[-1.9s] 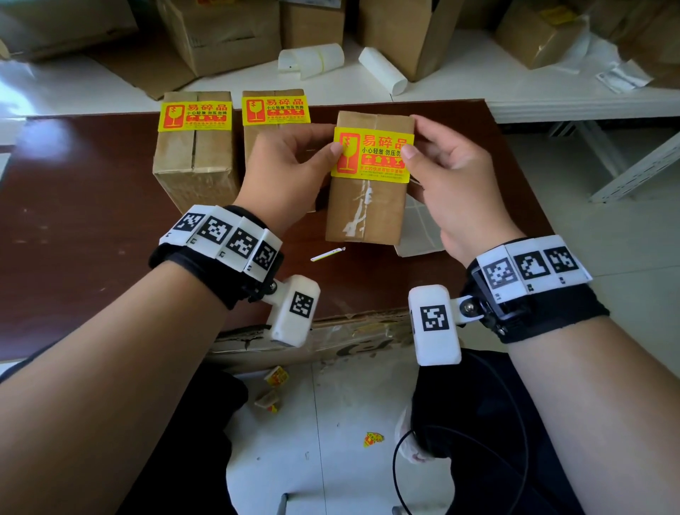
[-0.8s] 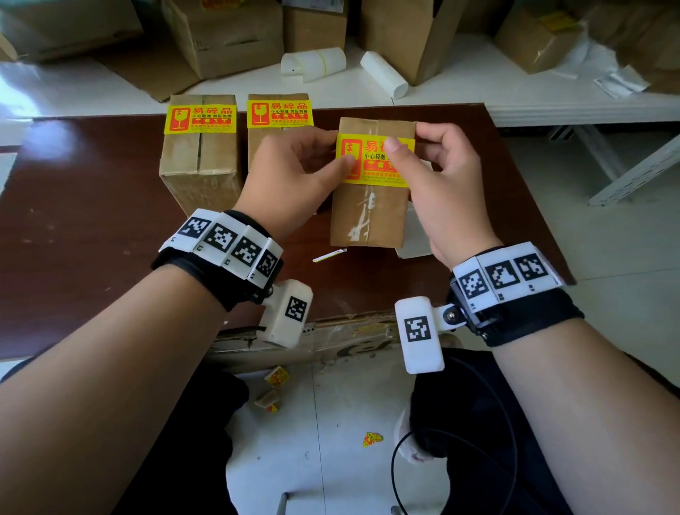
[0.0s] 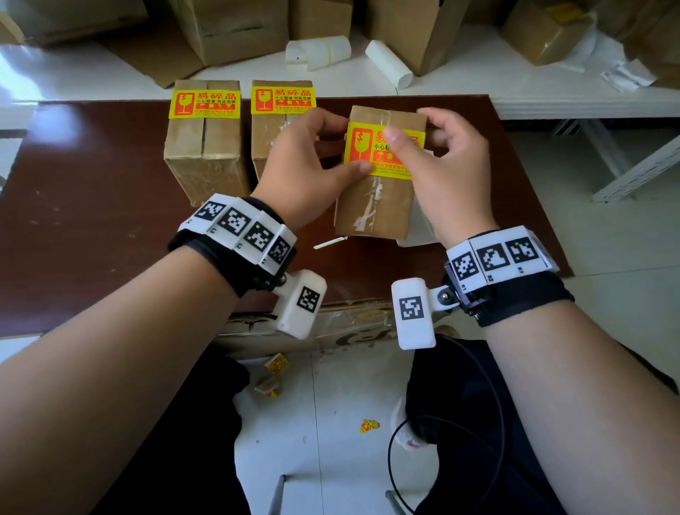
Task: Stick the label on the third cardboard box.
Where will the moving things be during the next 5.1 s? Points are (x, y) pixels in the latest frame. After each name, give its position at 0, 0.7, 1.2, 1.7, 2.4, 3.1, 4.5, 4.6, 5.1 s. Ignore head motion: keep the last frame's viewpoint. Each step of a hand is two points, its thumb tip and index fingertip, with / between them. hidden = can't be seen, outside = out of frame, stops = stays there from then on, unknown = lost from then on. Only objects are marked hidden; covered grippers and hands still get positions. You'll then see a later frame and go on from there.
small cardboard box with yellow fragile label: (379, 173) (372, 182) (373, 174) (370, 171) (367, 168) (373, 170) (367, 167) stops
left hand: (368, 163)/(346, 133) (371, 142)/(339, 104) (379, 111)/(352, 94) (364, 105)/(347, 94) (360, 121)/(341, 90) (358, 127)/(351, 90) (355, 169)/(346, 90) (349, 164)/(345, 89) (356, 144)/(347, 98)
right hand: (393, 125)/(415, 111) (401, 119)/(405, 122) (376, 149)/(409, 116) (387, 122)/(403, 113) (379, 127)/(400, 106) (384, 127)/(407, 110) (366, 151)/(398, 112) (370, 158)/(397, 106) (383, 140)/(394, 101)

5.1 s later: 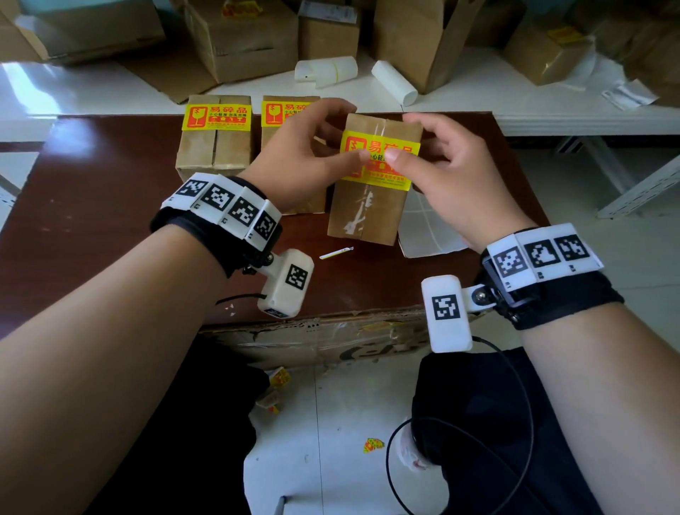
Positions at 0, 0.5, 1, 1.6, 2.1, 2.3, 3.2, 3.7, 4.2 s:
small cardboard box with yellow fragile label: (373, 179) (376, 178) (374, 179) (376, 179) (377, 181) (378, 186) (391, 166) (382, 129) (365, 154)
left hand: (363, 155)/(355, 111) (340, 178)/(353, 113) (376, 161)/(353, 115) (358, 114)/(354, 121) (355, 126)/(349, 120) (346, 106)/(347, 140) (371, 172)/(364, 131) (359, 122)/(368, 112) (364, 129)/(351, 148)
right hand: (390, 151)/(401, 115) (401, 180)/(402, 119) (367, 175)/(400, 119) (397, 128)/(401, 118) (395, 146)/(401, 119) (412, 122)/(402, 122) (410, 142)/(398, 147) (408, 122)/(398, 114) (374, 146)/(407, 118)

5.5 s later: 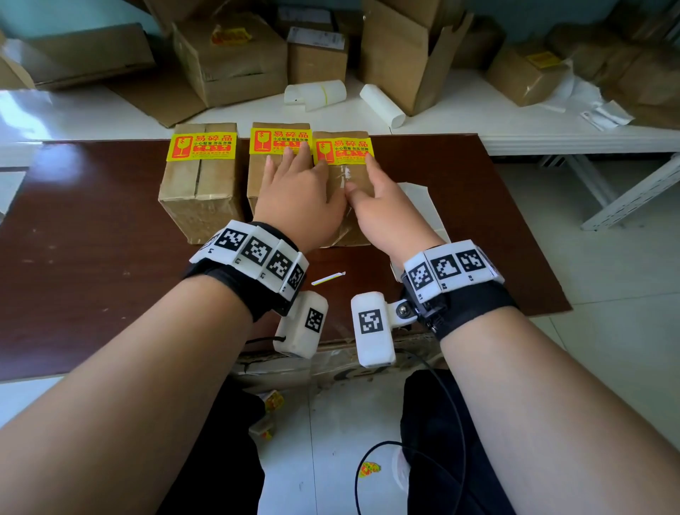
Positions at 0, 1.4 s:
right hand: (350, 179)/(371, 148) (347, 180)/(353, 156)

